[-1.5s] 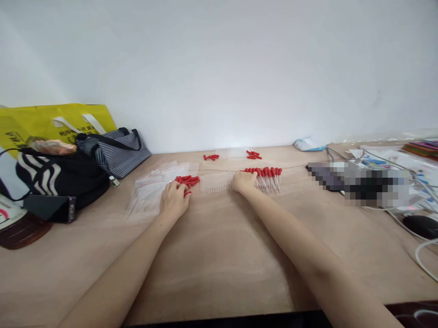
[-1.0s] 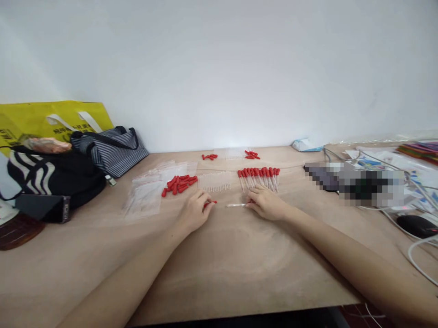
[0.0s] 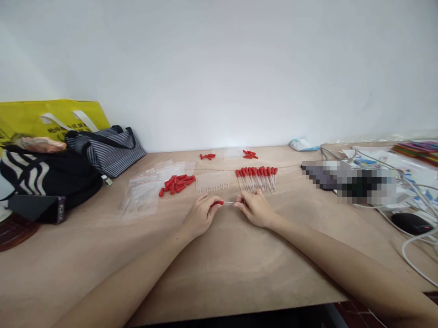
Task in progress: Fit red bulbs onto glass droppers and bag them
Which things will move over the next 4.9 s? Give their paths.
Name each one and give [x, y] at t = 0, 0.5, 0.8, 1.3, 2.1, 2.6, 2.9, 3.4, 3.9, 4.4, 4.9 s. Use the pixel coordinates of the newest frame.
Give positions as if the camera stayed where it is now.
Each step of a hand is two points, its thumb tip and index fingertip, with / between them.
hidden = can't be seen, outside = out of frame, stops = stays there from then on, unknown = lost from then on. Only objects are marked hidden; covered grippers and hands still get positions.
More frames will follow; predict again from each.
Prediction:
red rubber bulb: [218, 203] [216, 209] [217, 211] [219, 213] [227, 191] [265, 172] [244, 176] hidden hidden hidden hidden
glass dropper tube: [231, 203] [231, 209] [231, 210] [231, 211] [239, 196] [263, 180] hidden hidden hidden hidden hidden
glass dropper tube: hidden hidden hidden hidden hidden hidden hidden hidden [227, 177] [238, 207] [236, 210]
left hand: [220, 205]/[223, 205] [223, 211]/[223, 212] [225, 212]/[224, 213] [227, 214]/[226, 216] [220, 207]/[220, 195] [222, 216]/[225, 204] [222, 216]/[226, 204] [176, 186]/[170, 188] [173, 187]/[168, 193] [216, 208]/[212, 209] [221, 209]/[223, 209]
right hand: [235, 203]/[239, 205] [235, 208]/[239, 211] [235, 208]/[237, 213] [232, 210]/[234, 217] [245, 196]/[242, 198] [263, 177]/[263, 176] [243, 178]/[244, 180] [229, 179]/[231, 181] [229, 177]/[231, 181] [246, 207]/[250, 207] [241, 209]/[245, 208]

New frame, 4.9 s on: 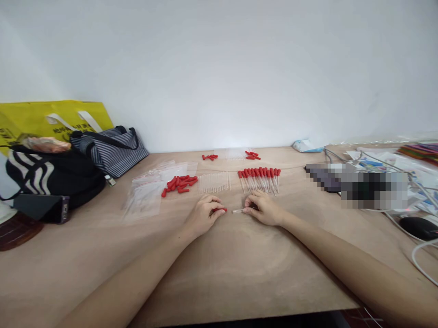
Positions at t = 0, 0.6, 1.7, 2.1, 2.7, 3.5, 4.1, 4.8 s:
red rubber bulb: [222, 210] [222, 206] [220, 214] [220, 213] [216, 210] [273, 176] [242, 176] hidden
glass dropper tube: [239, 211] [234, 206] [233, 213] [233, 211] [230, 210] [271, 184] hidden hidden
left hand: [223, 210]/[226, 211] [224, 207]/[227, 208] [228, 216]/[227, 218] [229, 213]/[227, 217] [227, 212]/[225, 213] [222, 213]/[224, 204] [220, 210]/[222, 205] [186, 190]/[185, 190]
right hand: [244, 211]/[248, 210] [240, 205]/[242, 208] [238, 210]/[243, 215] [235, 209]/[237, 215] [235, 211]/[235, 213] [272, 180]/[270, 177] [241, 180]/[243, 183] [228, 179]/[232, 183]

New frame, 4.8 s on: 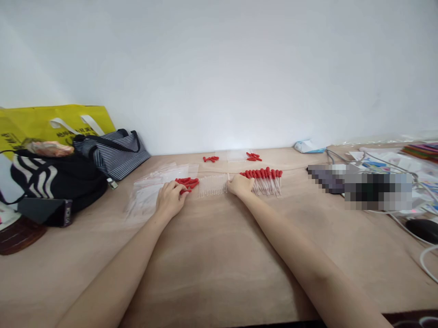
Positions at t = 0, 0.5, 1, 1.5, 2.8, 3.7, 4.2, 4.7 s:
red rubber bulb: hidden [218, 205] [223, 206] [221, 209] [222, 215] [247, 180] hidden hidden
glass dropper tube: [229, 179] [242, 196] [235, 205] [234, 210] [232, 213] hidden hidden hidden
left hand: [188, 192]/[187, 192] [218, 207]/[223, 202] [224, 209]/[227, 207] [227, 210]/[227, 211] [225, 214]/[230, 215] [223, 213]/[228, 207] [186, 187]/[186, 184] [187, 185]/[186, 184]
right hand: [230, 181]/[234, 184] [247, 200]/[242, 199] [245, 209]/[236, 207] [240, 214]/[235, 213] [239, 216]/[235, 215] [246, 182]/[246, 180] [231, 183]/[234, 187] [228, 182]/[232, 185]

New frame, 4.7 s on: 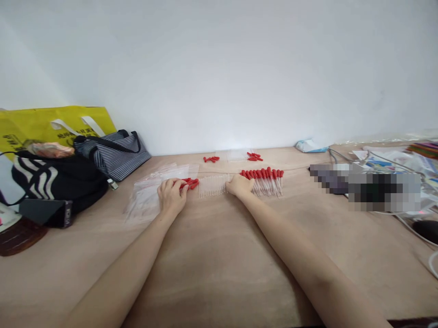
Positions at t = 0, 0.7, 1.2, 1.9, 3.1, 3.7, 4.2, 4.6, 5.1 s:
red rubber bulb: hidden [219, 208] [222, 206] [226, 210] [225, 215] [228, 219] [225, 219] [225, 216] [259, 185]
glass dropper tube: [227, 180] [238, 208] [235, 207] [236, 211] [237, 214] [238, 217] [237, 218] [237, 215] hidden
left hand: [187, 186]/[186, 185] [221, 211]/[223, 206] [223, 208]/[225, 208] [229, 213]/[231, 215] [231, 216]/[231, 219] [233, 220]/[233, 223] [233, 220]/[233, 223] [232, 217]/[232, 218] [222, 209]/[222, 197]
right hand: [229, 182]/[232, 185] [248, 211]/[253, 212] [242, 207]/[245, 209] [241, 212]/[244, 213] [243, 212]/[245, 216] [243, 215]/[247, 219] [239, 216]/[242, 223] [237, 214]/[240, 221] [257, 189]/[254, 188]

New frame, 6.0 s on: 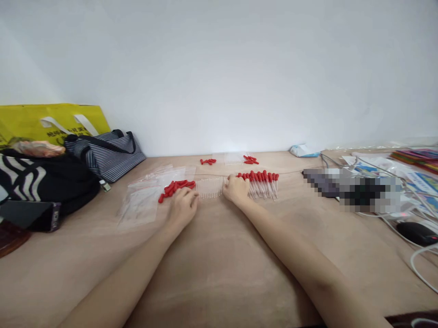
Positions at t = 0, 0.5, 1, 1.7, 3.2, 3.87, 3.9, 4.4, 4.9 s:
red rubber bulb: hidden hidden [222, 211] [226, 209] [226, 214] [254, 180] [253, 179] [243, 180] hidden
glass dropper tube: hidden hidden [246, 201] [237, 210] [234, 214] hidden hidden hidden hidden
left hand: [198, 199]/[200, 200] [182, 193]/[181, 193] [223, 214]/[228, 211] [227, 211]/[231, 211] [229, 217]/[231, 217] [224, 222]/[228, 210] [224, 222]/[228, 210] [222, 220]/[226, 211] [190, 188]/[187, 188]
right hand: [227, 185]/[229, 183] [228, 187]/[227, 186] [253, 207]/[246, 205] [245, 214]/[239, 214] [240, 218]/[235, 217] [257, 185]/[255, 180] [256, 185]/[254, 180] [244, 185]/[244, 184] [223, 183]/[226, 187]

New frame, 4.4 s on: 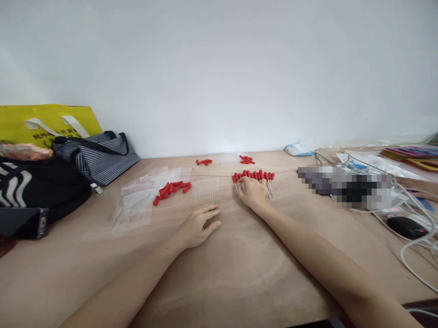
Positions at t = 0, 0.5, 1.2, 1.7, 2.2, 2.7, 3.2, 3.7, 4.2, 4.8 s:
red rubber bulb: hidden hidden [211, 205] [219, 210] [220, 207] [218, 211] [219, 218] [221, 218] [229, 186] [231, 176]
glass dropper tube: hidden hidden [221, 187] [232, 207] [233, 205] [230, 211] [232, 217] [230, 217] [237, 194] [231, 186]
left hand: [218, 221]/[222, 212] [186, 190]/[183, 190] [208, 208]/[209, 206] [223, 214]/[224, 210] [221, 208]/[224, 208] [223, 213]/[225, 215] [225, 218]/[225, 222] [226, 218]/[227, 222] [211, 206]/[209, 192] [178, 189]/[175, 187]
right hand: [240, 185]/[240, 184] [220, 184]/[222, 187] [227, 192]/[227, 191] [243, 208]/[237, 208] [242, 210]/[238, 209] [239, 216]/[235, 217] [238, 216]/[230, 216] [235, 217]/[231, 219] [239, 200]/[235, 196] [231, 185]/[230, 185]

